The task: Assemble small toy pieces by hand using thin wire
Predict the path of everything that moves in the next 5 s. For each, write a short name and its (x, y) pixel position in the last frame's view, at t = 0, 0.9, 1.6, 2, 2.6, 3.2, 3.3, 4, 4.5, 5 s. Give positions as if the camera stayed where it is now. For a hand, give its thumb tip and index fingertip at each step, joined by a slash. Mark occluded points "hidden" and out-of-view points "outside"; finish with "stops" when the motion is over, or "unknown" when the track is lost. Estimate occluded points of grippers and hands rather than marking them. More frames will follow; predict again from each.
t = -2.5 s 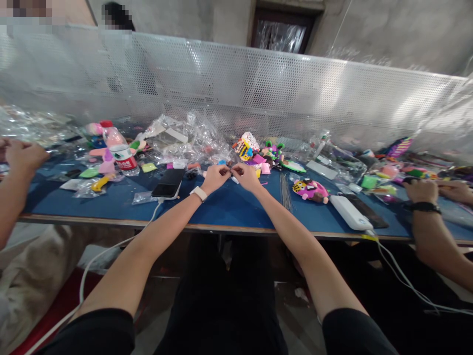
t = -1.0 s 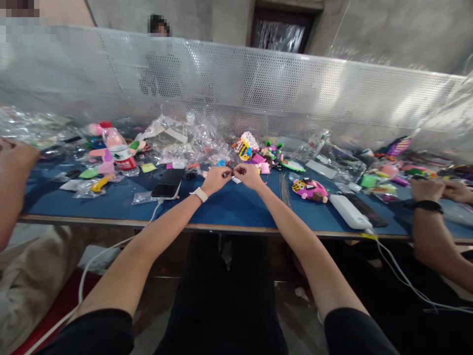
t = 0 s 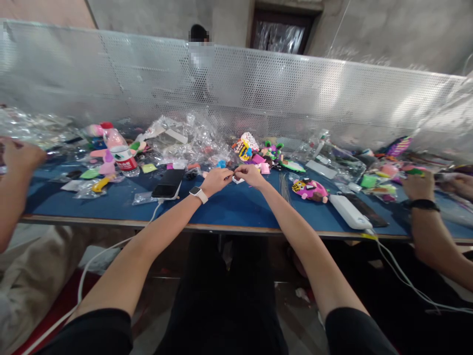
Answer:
left hand: (231, 176)/(232, 178) (230, 175)/(231, 177) (232, 170)/(232, 174) (234, 170)/(232, 172) (232, 166)/(229, 169) (231, 162)/(229, 169) (231, 161)/(230, 169) (231, 161)/(227, 170) (235, 166)/(228, 176) (234, 166)/(226, 177)
right hand: (235, 175)/(234, 176) (234, 174)/(234, 175) (231, 169)/(234, 174) (233, 166)/(236, 172) (235, 161)/(238, 169) (235, 162)/(237, 168) (235, 161)/(237, 167) (233, 164)/(235, 167) (231, 166)/(234, 170) (230, 166)/(234, 171)

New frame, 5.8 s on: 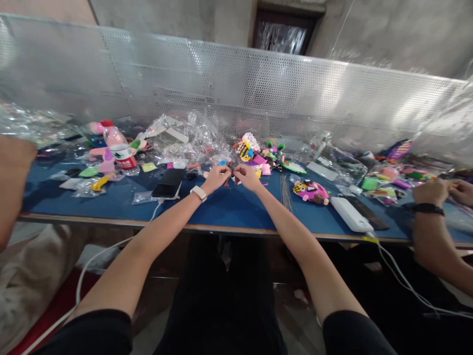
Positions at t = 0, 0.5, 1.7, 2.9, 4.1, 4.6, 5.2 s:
thin wire bent into a loop: (232, 176) (233, 184) (238, 197) stops
straight thin wire: hidden hidden hidden hidden (284, 170) (290, 147) (277, 187)
left hand: (229, 174)/(231, 178) (230, 175)/(232, 177) (222, 178)/(225, 176) (233, 187)/(229, 188) (234, 182)/(231, 184) stops
right hand: (233, 173)/(235, 174) (235, 175)/(235, 175) (241, 178)/(241, 179) (280, 181)/(284, 178) (284, 157)/(281, 157) (286, 148)/(285, 147) (263, 158)/(270, 164)

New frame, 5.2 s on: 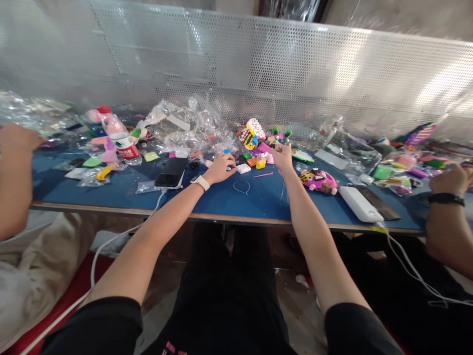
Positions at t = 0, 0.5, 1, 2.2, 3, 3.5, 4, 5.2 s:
thin wire bent into a loop: (242, 186) (242, 186) (242, 186) (242, 188) (237, 181) (235, 174) (234, 174) (235, 162)
straight thin wire: (282, 176) (252, 157) (246, 154) hidden hidden hidden hidden hidden
left hand: (237, 168)/(234, 170) (244, 170)/(243, 173) (236, 162)/(233, 166) (234, 186)/(229, 185) (237, 171)/(237, 172) (236, 165)/(235, 165) (234, 165)/(231, 164) (235, 158)/(229, 157)
right hand: (268, 145)/(275, 151) (261, 137)/(259, 151) (251, 145)/(251, 153) (246, 185)/(249, 184) (240, 179)/(245, 176) (238, 168)/(241, 166) (238, 166)/(243, 166) (242, 161)/(244, 159)

